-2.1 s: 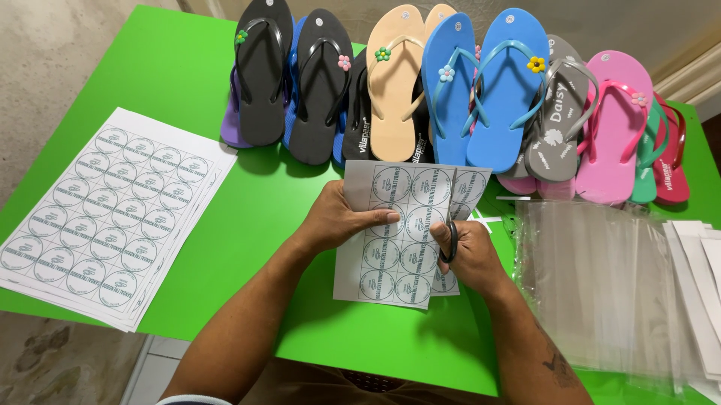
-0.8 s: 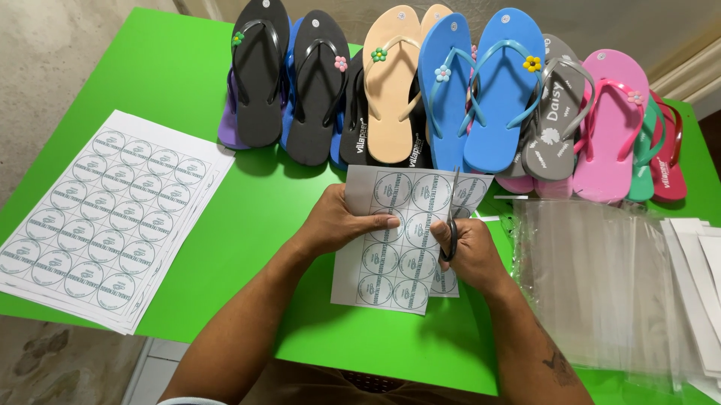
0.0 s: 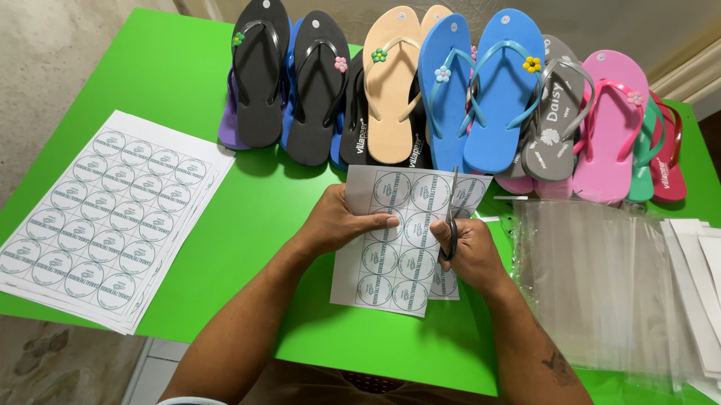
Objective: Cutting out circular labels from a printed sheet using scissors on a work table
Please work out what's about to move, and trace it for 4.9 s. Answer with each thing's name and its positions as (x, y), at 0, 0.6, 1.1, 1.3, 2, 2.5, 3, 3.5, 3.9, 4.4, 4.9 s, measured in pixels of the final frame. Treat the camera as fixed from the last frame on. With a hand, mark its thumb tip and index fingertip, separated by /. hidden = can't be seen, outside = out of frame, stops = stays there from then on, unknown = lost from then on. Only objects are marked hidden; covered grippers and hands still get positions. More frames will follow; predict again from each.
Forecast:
black-handled scissors: (452, 223) (448, 218) (464, 213) (478, 206) (518, 205) (528, 207) (488, 204) (507, 201) (507, 203) (482, 204) (433, 234)
partly cut label sheet: (390, 239) (386, 235) (339, 227) (290, 234) (287, 246) stops
strip of four labels: hidden (446, 275) (446, 275) (446, 275) (446, 275) (469, 277) (430, 198) (435, 195) (406, 201) (370, 198) (357, 190)
left hand: (398, 220)/(391, 208) (395, 215)/(387, 206) (344, 197)/(329, 184) (304, 208)/(286, 190) (397, 205)/(388, 196) (437, 199)/(434, 196) (368, 147)/(366, 149) (435, 200)/(431, 198) (436, 218)/(430, 215) (419, 189)/(417, 197) (407, 188)/(413, 190)
right hand: (429, 217)/(445, 265) (427, 215)/(434, 257) (445, 206)/(433, 237) (463, 196)/(444, 227) (511, 185)/(482, 194) (520, 188)/(494, 190) (440, 213)/(468, 197) (460, 200)/(491, 186) (453, 203)/(481, 190) (460, 202)/(442, 210) (422, 232)/(415, 262)

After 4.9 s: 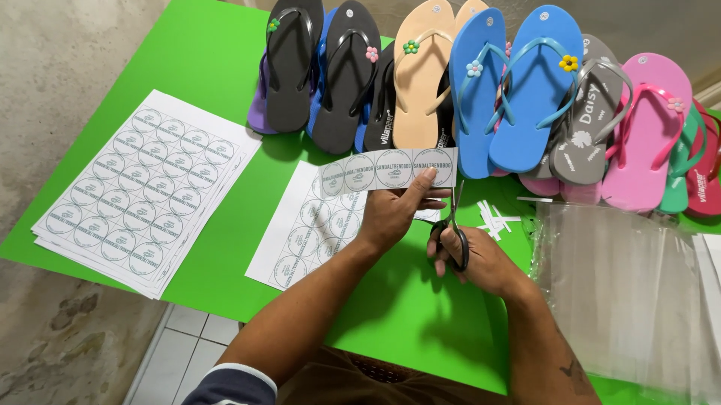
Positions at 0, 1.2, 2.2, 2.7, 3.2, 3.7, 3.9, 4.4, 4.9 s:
left hand: (429, 179)/(435, 182) (437, 182)/(442, 186) (434, 184)/(440, 185) (434, 184)/(438, 183) (433, 183)/(437, 181) (435, 182)/(439, 182) (435, 181)/(440, 182) (438, 183)/(438, 181) (447, 187)/(443, 192)

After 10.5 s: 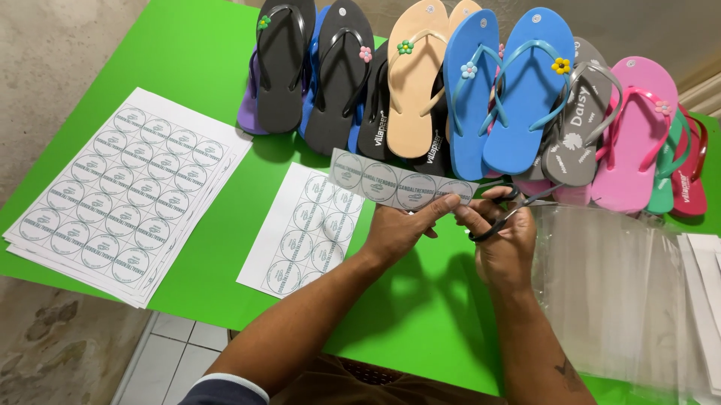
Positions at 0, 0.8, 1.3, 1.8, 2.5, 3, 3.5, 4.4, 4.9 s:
black-handled scissors: (509, 208) (534, 213) (442, 232) stops
strip of four labels: (401, 185) (409, 173) (393, 160) (406, 174) (410, 176) (410, 175) stops
left hand: (462, 202)/(446, 203) (443, 183)/(433, 191) (424, 168)/(420, 168) (441, 184)/(436, 184) (441, 188)/(437, 188) (442, 186)/(438, 185) (441, 184)/(437, 186) (444, 182)/(439, 182) (438, 179)/(433, 181)
right hand: (461, 207)/(487, 195) (499, 192)/(505, 192) (433, 231)/(420, 257) (432, 228)/(422, 261) (434, 224)/(425, 261) (432, 224)/(426, 262) (429, 224)/(427, 265) (424, 228)/(429, 265) (421, 230)/(425, 264)

